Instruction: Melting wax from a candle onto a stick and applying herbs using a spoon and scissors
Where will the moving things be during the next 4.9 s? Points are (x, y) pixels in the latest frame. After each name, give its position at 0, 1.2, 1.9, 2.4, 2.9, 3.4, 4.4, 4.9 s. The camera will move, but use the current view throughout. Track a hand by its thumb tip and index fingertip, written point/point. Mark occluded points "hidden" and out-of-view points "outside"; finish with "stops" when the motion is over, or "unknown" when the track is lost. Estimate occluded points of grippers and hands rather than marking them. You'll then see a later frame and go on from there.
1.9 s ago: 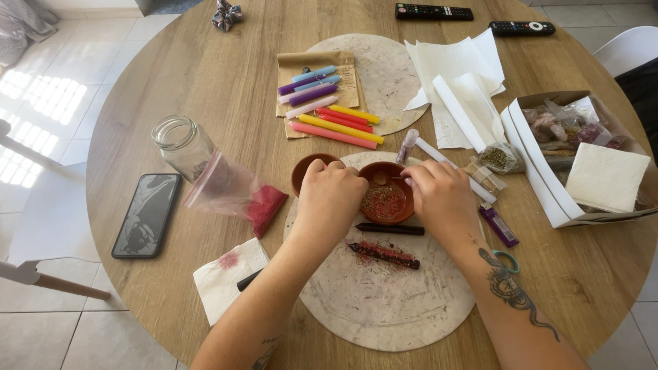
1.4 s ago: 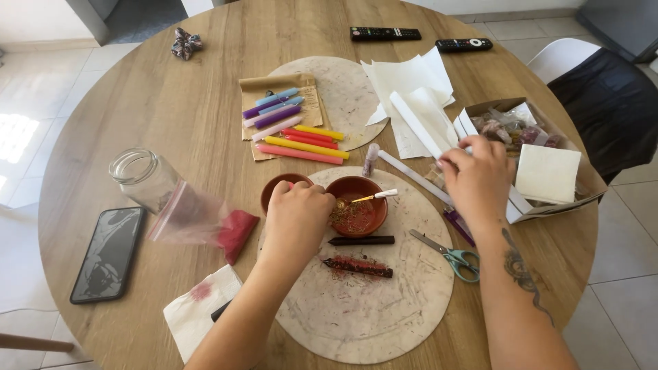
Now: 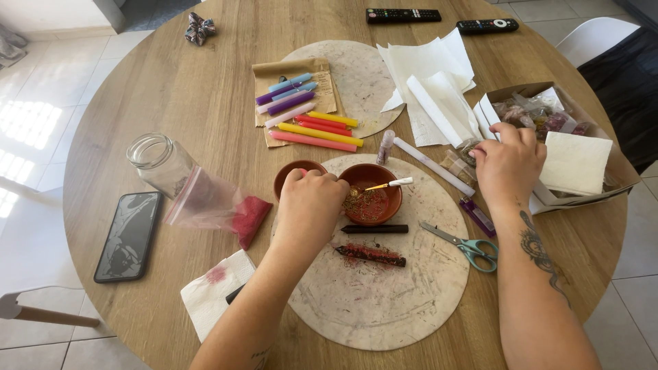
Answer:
small gold spoon with white handle: (385, 185) (385, 185) (385, 185) (385, 185) (376, 185) (374, 197) (361, 182) (360, 173)
left hand: (322, 199)/(334, 203) (363, 171)/(361, 175) (349, 179)/(351, 183) (347, 180)/(349, 185) (357, 180)/(351, 183) (337, 188)/(333, 187) (322, 210)/(319, 212) (330, 215)/(321, 220)
right hand: (475, 151)/(479, 148) (370, 171)/(372, 178) (369, 184)/(371, 182) (367, 191)/(368, 181) (387, 189)/(388, 176) (390, 186)/(386, 185) (385, 181)/(381, 179) (397, 175)/(389, 176)

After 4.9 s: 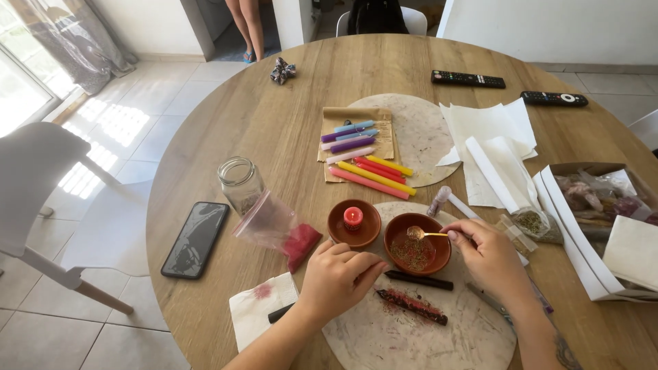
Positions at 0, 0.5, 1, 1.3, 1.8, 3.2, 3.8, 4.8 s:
small gold spoon with white handle: (434, 234) (439, 229) (440, 231) (443, 231) (450, 232) (411, 284) (415, 288) (428, 298)
left hand: (386, 263)/(375, 266) (381, 260)/(376, 261) (381, 263)/(376, 262) (382, 284)/(376, 278) (379, 302)/(376, 290) (374, 285)/(374, 282) stops
right hand: (453, 234)/(443, 233) (450, 230)/(448, 227) (449, 233)/(449, 230) (454, 233)/(454, 230) (463, 237)/(461, 236) (429, 298)/(413, 278) (434, 301)/(416, 278) (452, 314)/(432, 286)

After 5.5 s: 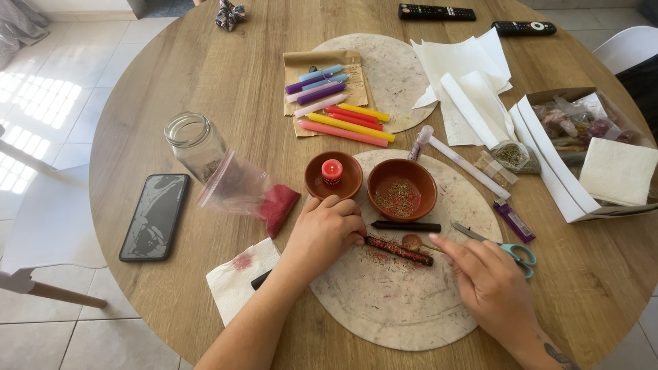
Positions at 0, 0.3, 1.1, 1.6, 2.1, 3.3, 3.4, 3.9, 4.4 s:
small gold spoon with white handle: (430, 247) (438, 251) (433, 195) (418, 196) (423, 191) (449, 248) (448, 247) (441, 246) (430, 239)
right hand: (458, 260)/(435, 237) (467, 264)/(445, 242) (447, 204)/(440, 193) (428, 191)/(422, 190) (436, 191)/(431, 188) (471, 260)/(454, 242) (470, 257)/(452, 239) (473, 255)/(447, 239) (455, 248)/(433, 226)

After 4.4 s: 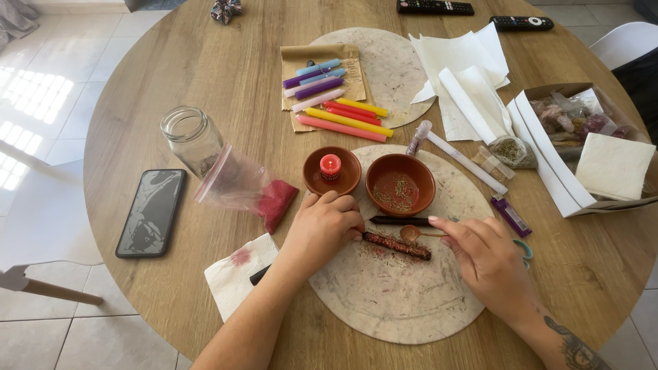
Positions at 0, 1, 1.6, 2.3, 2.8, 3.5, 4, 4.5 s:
small gold spoon with white handle: (430, 234) (413, 183) (418, 194) (399, 224) (399, 227) (409, 229) (414, 230) (423, 233)
right hand: (454, 243)/(433, 221) (427, 180)/(421, 180) (431, 194)/(422, 190) (419, 232)/(400, 210) (419, 232)/(399, 214) (439, 235)/(411, 222) (443, 237)/(417, 219) (452, 242)/(428, 225)

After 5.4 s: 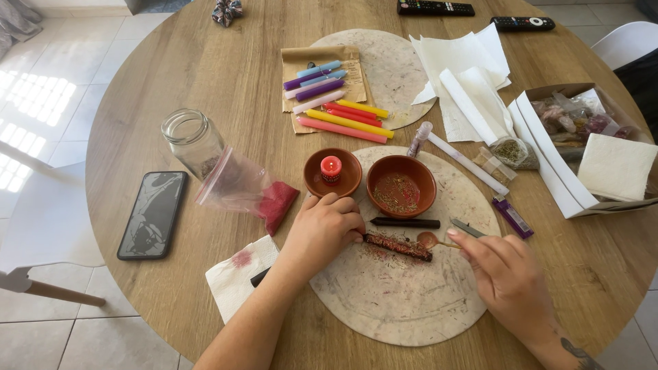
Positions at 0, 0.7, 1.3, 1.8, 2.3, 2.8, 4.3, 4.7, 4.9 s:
small gold spoon with white handle: (446, 244) (442, 188) hidden hidden (391, 198) stops
long black taper candle: (261, 276) (261, 276) (261, 276) (310, 240) (316, 223) (386, 137) (388, 160) (391, 169) (408, 186)
left hand: (360, 236)/(358, 232) (361, 241)/(356, 234) (358, 248)/(350, 244) (354, 246)/(351, 240) (342, 241)/(345, 250) (340, 240)/(344, 247) (347, 240)/(348, 240) stops
right hand: (475, 257)/(455, 235) (451, 198)/(448, 190) (365, 224)/(363, 215) (355, 216)/(355, 205) (358, 198)/(354, 188) (454, 84)/(438, 91) (354, 170)/(352, 156) (364, 166)/(357, 149) (383, 175)/(379, 155)

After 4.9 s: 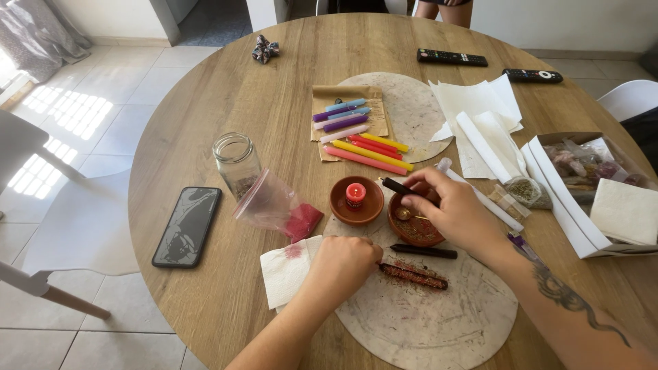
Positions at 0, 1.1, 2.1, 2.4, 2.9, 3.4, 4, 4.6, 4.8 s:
long black taper candle: (437, 210) (523, 286) (528, 277) (532, 275) (533, 276) (536, 275) (539, 276) stops
right hand: (408, 201)/(405, 183) (491, 292)/(488, 267) (508, 275)/(483, 269) (510, 273)/(485, 269) (511, 274)/(485, 270) (511, 272)/(488, 271) stops

